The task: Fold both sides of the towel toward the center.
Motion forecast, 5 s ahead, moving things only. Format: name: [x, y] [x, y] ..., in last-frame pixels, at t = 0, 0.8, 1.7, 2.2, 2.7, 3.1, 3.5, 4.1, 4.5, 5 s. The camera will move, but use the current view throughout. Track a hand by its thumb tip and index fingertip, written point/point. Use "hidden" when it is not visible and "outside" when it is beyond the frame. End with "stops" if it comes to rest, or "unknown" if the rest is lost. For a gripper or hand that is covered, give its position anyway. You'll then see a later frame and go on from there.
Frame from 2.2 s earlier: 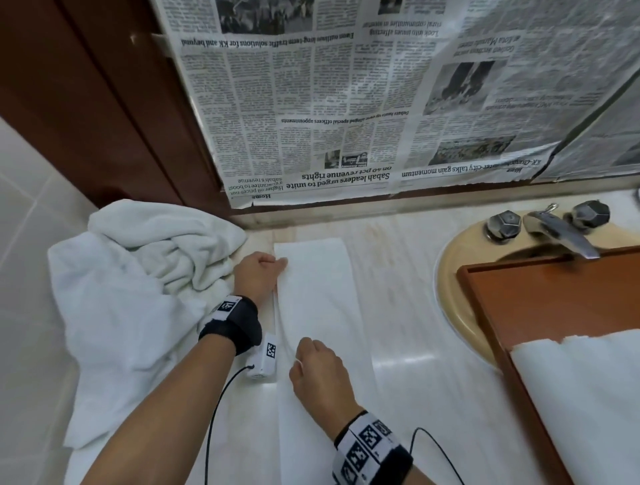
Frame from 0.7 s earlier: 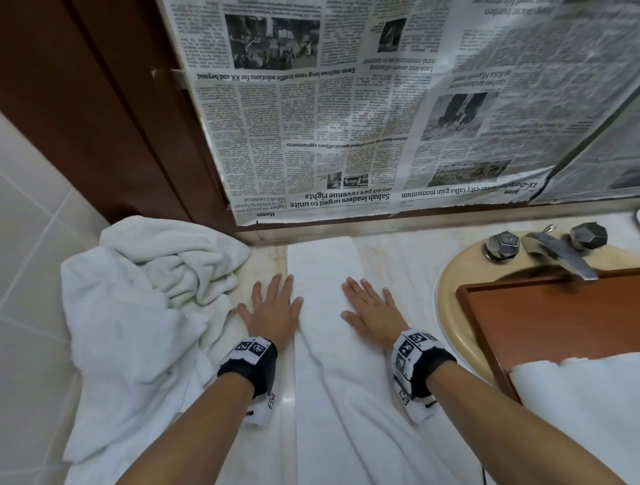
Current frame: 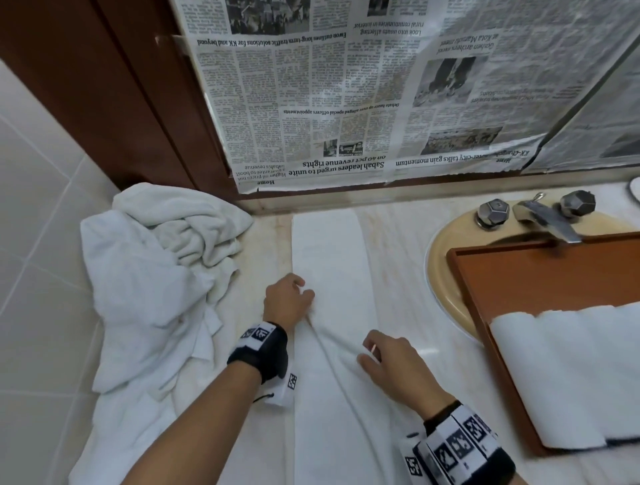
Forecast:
white towel: [338, 350] [333, 368] [340, 364] [353, 368] [355, 378] [352, 393] [353, 398] [350, 405] [354, 385] [356, 340]
left hand: [308, 291]/[304, 286] [303, 328]/[295, 307] [324, 339]/[314, 309] [333, 336]/[321, 308] [330, 377]/[324, 343] [323, 410]/[324, 371] [321, 415]/[321, 379] [329, 447]/[322, 406] [344, 432]/[331, 385] [346, 326]/[335, 297]
right hand: [358, 355]/[367, 355] [332, 361]/[336, 341] [352, 351]/[348, 321] [374, 363]/[375, 338] [395, 471]/[399, 458] outside outside outside/[356, 464] [374, 432]/[370, 390] [373, 328]/[369, 300]

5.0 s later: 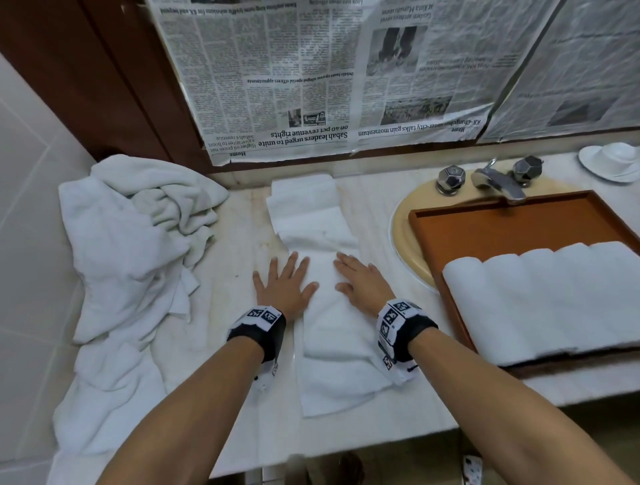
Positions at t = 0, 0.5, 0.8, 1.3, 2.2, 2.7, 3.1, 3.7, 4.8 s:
white towel: [325, 295] [327, 299] [325, 308] [322, 325] [321, 335] [321, 331] [324, 330] [320, 327] [327, 326]
left hand: [315, 281]/[305, 258] [327, 354]/[325, 333] [311, 375]/[313, 370] [302, 416]/[306, 416] [302, 462]/[302, 465] [305, 366]/[289, 367] [305, 368]/[290, 374] [283, 391]/[276, 395] [304, 316]/[302, 289]
right hand: [339, 283]/[336, 259] [372, 368]/[370, 352] [372, 393]/[372, 382] [374, 437]/[390, 434] [385, 442]/[378, 433] [339, 323]/[342, 306] [348, 319]/[352, 309] [361, 317]/[359, 301] [351, 318]/[353, 288]

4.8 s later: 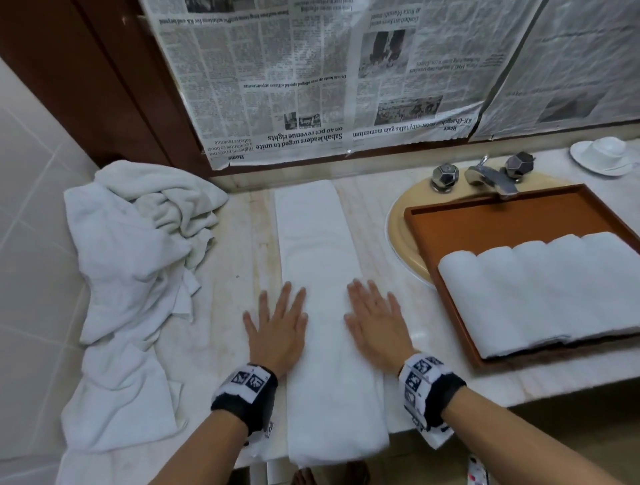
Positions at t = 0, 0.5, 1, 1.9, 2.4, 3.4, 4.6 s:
white towel: [326, 322] [323, 297] [326, 293] [335, 319] [331, 315] [333, 309] [341, 310]
left hand: [304, 312]/[301, 287] [311, 279]/[302, 257] [313, 258]/[305, 239] [321, 328]/[318, 303] [328, 355]/[322, 324] [325, 367]/[318, 336] [339, 422]/[334, 421]
right hand: [350, 314]/[351, 285] [333, 274]/[332, 253] [337, 263]/[339, 242] [353, 324]/[354, 296] [339, 351]/[340, 323] [373, 354]/[373, 322] [375, 434]/[381, 429]

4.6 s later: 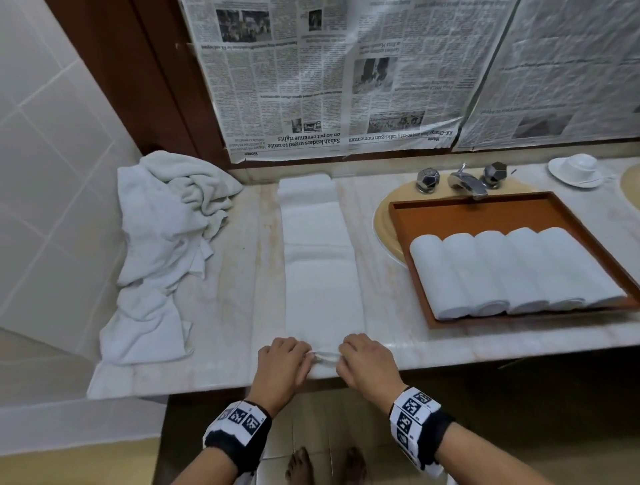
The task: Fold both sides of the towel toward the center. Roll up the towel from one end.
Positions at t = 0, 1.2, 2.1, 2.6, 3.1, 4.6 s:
left hand: [311, 356]/[309, 360] [316, 374]/[308, 357] [300, 344]/[301, 342] [301, 347]/[304, 341] [294, 327]/[298, 327] [305, 343]/[303, 326]
right hand: [340, 370]/[347, 369] [352, 372]/[349, 358] [349, 346]/[348, 337] [350, 336]/[344, 325] [344, 324]/[342, 320] [340, 338]/[339, 322]

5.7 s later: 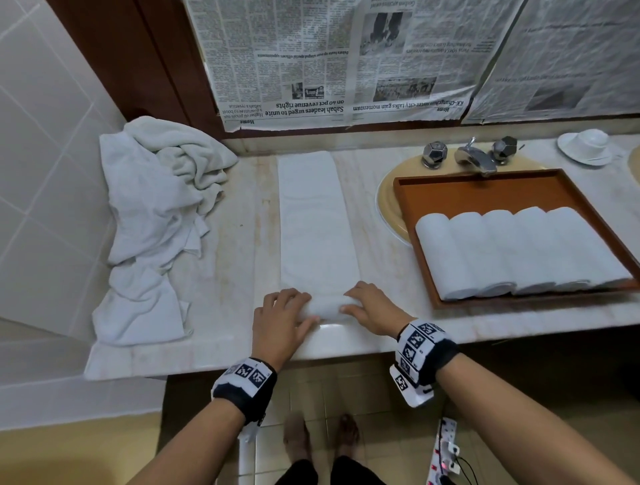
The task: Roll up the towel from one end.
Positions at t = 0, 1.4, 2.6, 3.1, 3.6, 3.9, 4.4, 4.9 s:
white towel: [318, 245] [318, 254] [323, 263] [323, 267] [324, 267] [318, 271] [327, 281] [327, 280]
left hand: [318, 318]/[308, 302] [306, 304]/[304, 298] [318, 317]/[313, 301] [318, 336]/[313, 300] [323, 326]/[318, 294] [323, 314]/[321, 295] [324, 330]/[316, 301] [324, 327]/[316, 294]
right hand: [341, 304]/[343, 297] [340, 319]/[340, 297] [340, 303]/[342, 297] [335, 309]/[337, 302] [333, 321]/[334, 299] [335, 324]/[336, 290] [330, 327]/[341, 322] [330, 318]/[334, 302]

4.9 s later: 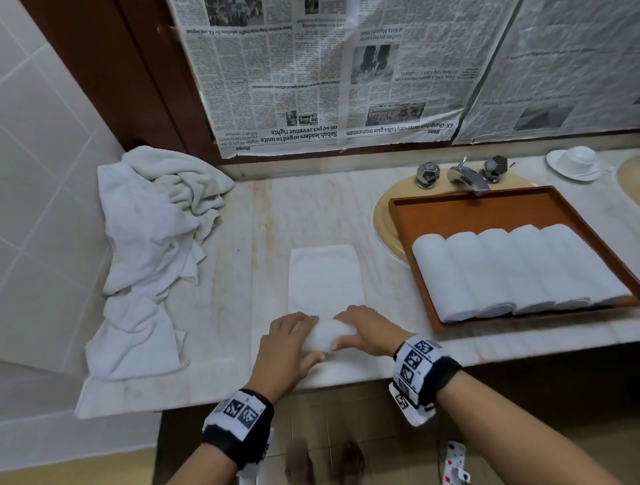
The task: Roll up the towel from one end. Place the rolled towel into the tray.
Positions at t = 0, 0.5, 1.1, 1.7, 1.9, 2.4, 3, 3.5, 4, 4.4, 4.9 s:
white towel: [325, 305] [325, 309] [326, 317] [328, 330] [328, 328] [326, 331] [326, 324] [333, 352] [401, 318] [530, 278] outside
left hand: [323, 355]/[315, 320] [328, 348]/[317, 324] [328, 339]/[313, 321] [324, 339]/[314, 319] [324, 358]/[315, 317] [324, 355]/[314, 312] [324, 328]/[314, 322] [329, 360]/[319, 340] [394, 322]/[390, 294] [524, 281]/[523, 253] [627, 248]/[633, 222]
right hand: [330, 345]/[333, 328] [335, 348]/[333, 315] [329, 344]/[331, 320] [333, 363]/[337, 322] [334, 351]/[341, 332] [334, 350]/[336, 319] [340, 341]/[343, 301] [344, 380]/[354, 343] [411, 344]/[417, 311] [539, 303]/[544, 278] outside

